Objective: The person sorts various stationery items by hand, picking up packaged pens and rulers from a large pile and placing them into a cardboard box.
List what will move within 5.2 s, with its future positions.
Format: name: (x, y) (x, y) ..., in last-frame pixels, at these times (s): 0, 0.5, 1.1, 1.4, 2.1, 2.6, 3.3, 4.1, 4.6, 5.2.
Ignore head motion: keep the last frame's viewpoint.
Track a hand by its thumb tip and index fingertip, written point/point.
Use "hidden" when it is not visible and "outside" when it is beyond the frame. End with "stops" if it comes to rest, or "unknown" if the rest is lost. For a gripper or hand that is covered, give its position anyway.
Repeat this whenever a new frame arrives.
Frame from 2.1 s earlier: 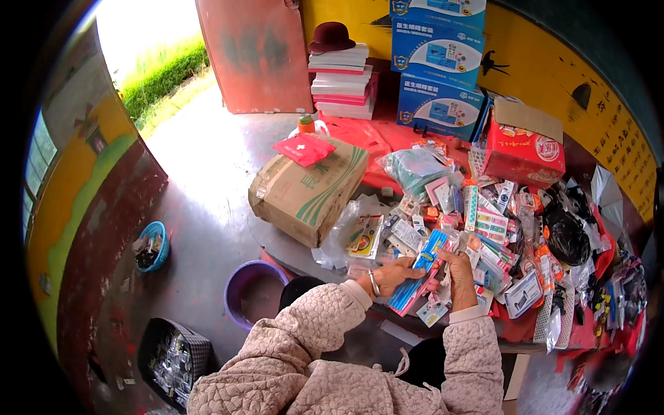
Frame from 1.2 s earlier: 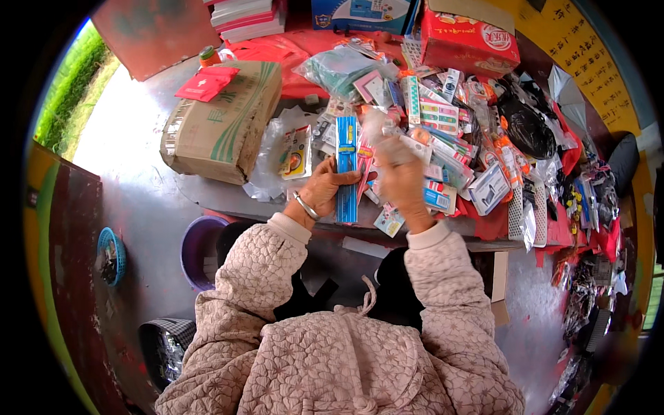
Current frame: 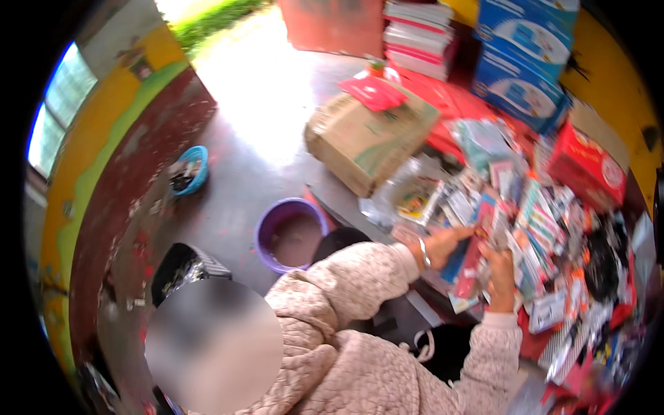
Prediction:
blue pencil pack: (464, 245) (450, 239) (445, 239) (433, 229) (446, 225) (458, 220) (454, 208) (449, 208) (458, 227) (444, 207)
pink pencil pack: (476, 247) (461, 234) (455, 218) (442, 213) (457, 229) (470, 226) (494, 220) (441, 203) (442, 242) (435, 231)
whitish wiping cloth: (496, 244) (503, 251) (460, 245) (451, 255) (471, 250) (482, 248) (505, 246) (455, 276) (502, 238) (493, 260)
left hand: (477, 226)/(486, 232) (467, 224)/(469, 226) (459, 224)/(466, 229) (445, 212)/(448, 216) (463, 213)/(466, 214) (465, 220)/(473, 212) (458, 208)/(461, 204) (453, 202)/(458, 202) (462, 205)/(477, 206) (452, 190)/(460, 187)
right hand: (482, 248)/(486, 224) (504, 239)/(509, 229) (460, 260)/(458, 245) (458, 270)/(453, 258) (455, 253)/(461, 236) (467, 248)/(472, 233) (489, 240)/(494, 231) (460, 252)/(462, 255) (498, 242)/(503, 230) (509, 236)/(502, 237)

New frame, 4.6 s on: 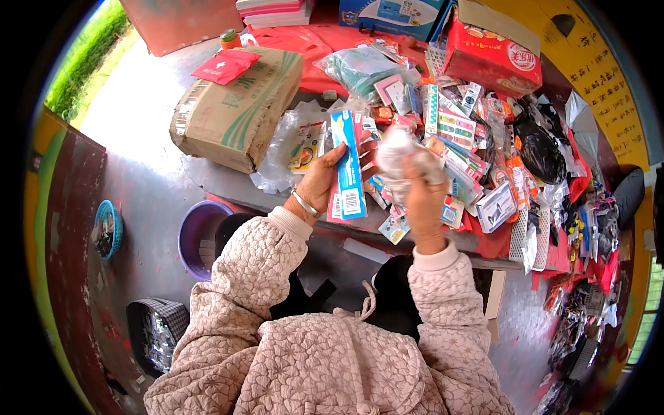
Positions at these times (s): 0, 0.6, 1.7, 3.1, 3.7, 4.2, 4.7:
blue pencil pack: (348, 164) (323, 150) (379, 147) (362, 185) (345, 155) (362, 151) (387, 145)
pink pencil pack: (336, 187) (323, 179) (335, 153) (342, 192) (331, 167) (342, 162) (329, 145)
whitish wiping cloth: (400, 159) (405, 185) (407, 176) (425, 164) (425, 179) (394, 203) (412, 198)
left hand: (342, 139)/(362, 134) (322, 129)/(335, 121) (345, 149)/(357, 134) (363, 172)/(377, 166) (333, 136)/(347, 127) (349, 140)/(360, 137) (334, 133)/(347, 130)
right hand: (398, 165)/(399, 150) (413, 153)/(406, 156) (388, 170)/(392, 155) (441, 143)/(441, 136) (433, 156)/(427, 150) (372, 182)/(375, 176) (397, 176)/(398, 169)

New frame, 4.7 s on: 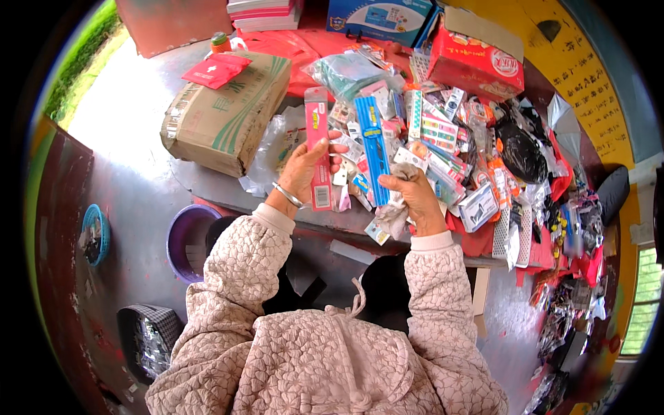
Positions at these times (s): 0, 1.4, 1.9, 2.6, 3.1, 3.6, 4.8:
blue pencil pack: (373, 150) (340, 158) (329, 147) (336, 195) (327, 188) hidden hidden
pink pencil pack: (319, 150) hidden (330, 172) (339, 172) (335, 171) (347, 167) (377, 167)
whitish wiping cloth: (397, 199) (360, 205) (361, 204) (396, 167) (382, 175) (369, 192) (386, 180)
left hand: (324, 139)/(336, 136) (336, 144)/(360, 143) (341, 147)/(350, 133) (343, 152)/(356, 147) (339, 146)/(356, 146) (347, 165)/(355, 161) (358, 195)/(368, 177)
right hand: (383, 179)/(384, 173) (342, 190)/(339, 185) (345, 189)/(345, 188) (397, 146)/(388, 151) (370, 168)/(366, 169) (365, 175)/(366, 173) (375, 170)/(383, 158)

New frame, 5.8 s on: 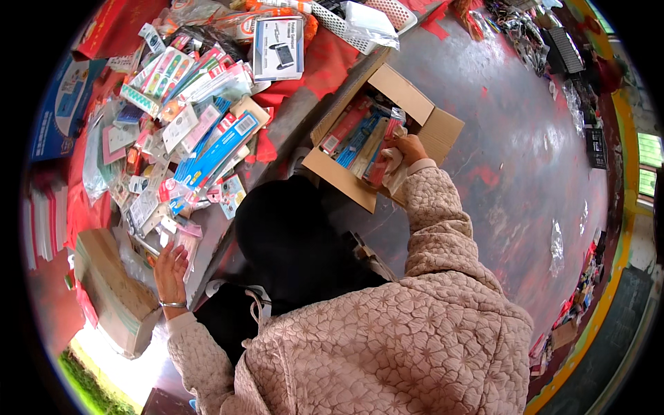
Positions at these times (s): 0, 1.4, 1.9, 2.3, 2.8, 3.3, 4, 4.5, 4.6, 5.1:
whitish wiping cloth: (394, 166) hidden hidden hidden hidden hidden (272, 94) (124, 250) (122, 258) (165, 387)
left hand: (169, 252)/(171, 241) (205, 255)/(208, 252) (214, 264)/(215, 259) (216, 261)/(218, 257) (218, 270)/(219, 266) (217, 253)/(217, 247) (200, 218)/(180, 195) (124, 268)/(129, 255) (125, 285)/(125, 274) (172, 401)/(166, 395)
right hand: (390, 153)/(387, 144) (396, 98)/(399, 95) (404, 93)/(405, 91) (401, 112)/(401, 105) (390, 110)/(399, 101) (399, 109)/(403, 106) (245, 70)/(249, 66) (113, 226)/(111, 218) (120, 232)/(119, 220) (114, 274)/(112, 269)

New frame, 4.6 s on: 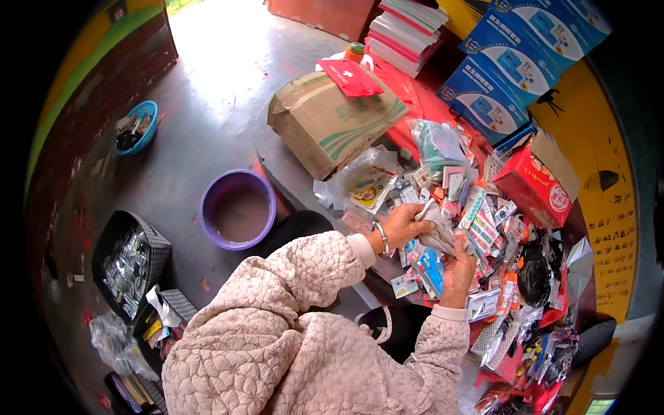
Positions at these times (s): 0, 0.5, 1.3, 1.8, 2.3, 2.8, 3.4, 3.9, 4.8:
whitish wiping cloth: (440, 228) (276, 162) (241, 173) (391, 240) (371, 227) (388, 235) (464, 281) (439, 277) hidden
left hand: (431, 229)/(430, 225) (253, 157)/(255, 145) (222, 156)/(235, 162) (394, 241)/(394, 250) (373, 216)/(362, 197) (399, 227)/(399, 235) (403, 230)/(406, 236) (405, 239)/(408, 244) (405, 247)/(408, 251)
right hand: (457, 241)/(458, 236) (443, 225)/(444, 221) (437, 254)/(434, 252) (397, 238)/(378, 236) (378, 244)/(380, 234) (382, 239)/(381, 239) (468, 267)/(467, 275) (445, 268)/(450, 266) (466, 273)/(470, 270)

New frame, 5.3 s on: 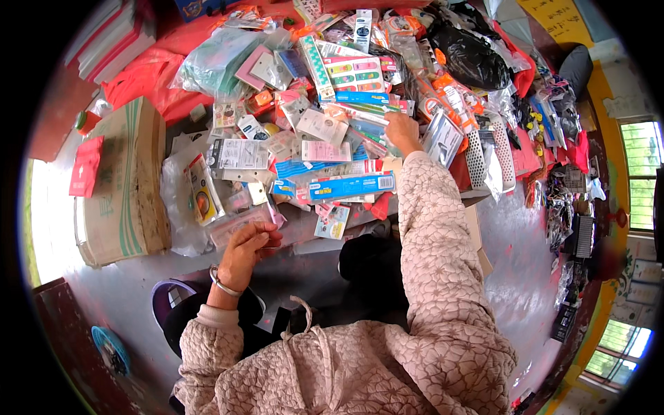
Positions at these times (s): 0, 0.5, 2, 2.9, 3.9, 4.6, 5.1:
whitish wiping cloth: hidden hidden (343, 166) (369, 164) (287, 243) (283, 259) (283, 257)
grey-blue ruler set pack: hidden (400, 86) hidden (322, 130) (201, 220) (186, 213) (202, 226)
red and white stationery pack: hidden (414, 69) (317, 137) (340, 105) (243, 195) (229, 228) (229, 221)
narrow red and white pen pack: hidden hidden (291, 161) (291, 161) (291, 161) (291, 161) (259, 148)
left hand: (264, 234)/(273, 229) (264, 235)/(274, 231) (269, 237)/(280, 232) (265, 233)/(276, 226) (190, 217)/(204, 198) (216, 234)/(222, 212) (224, 232)/(228, 210)
right hand: (389, 125)/(386, 119) (417, 102)/(422, 97) (333, 159)/(346, 150) (350, 146)/(350, 146) (253, 206)/(269, 224) (241, 233)/(249, 241) (243, 225)/(255, 239)

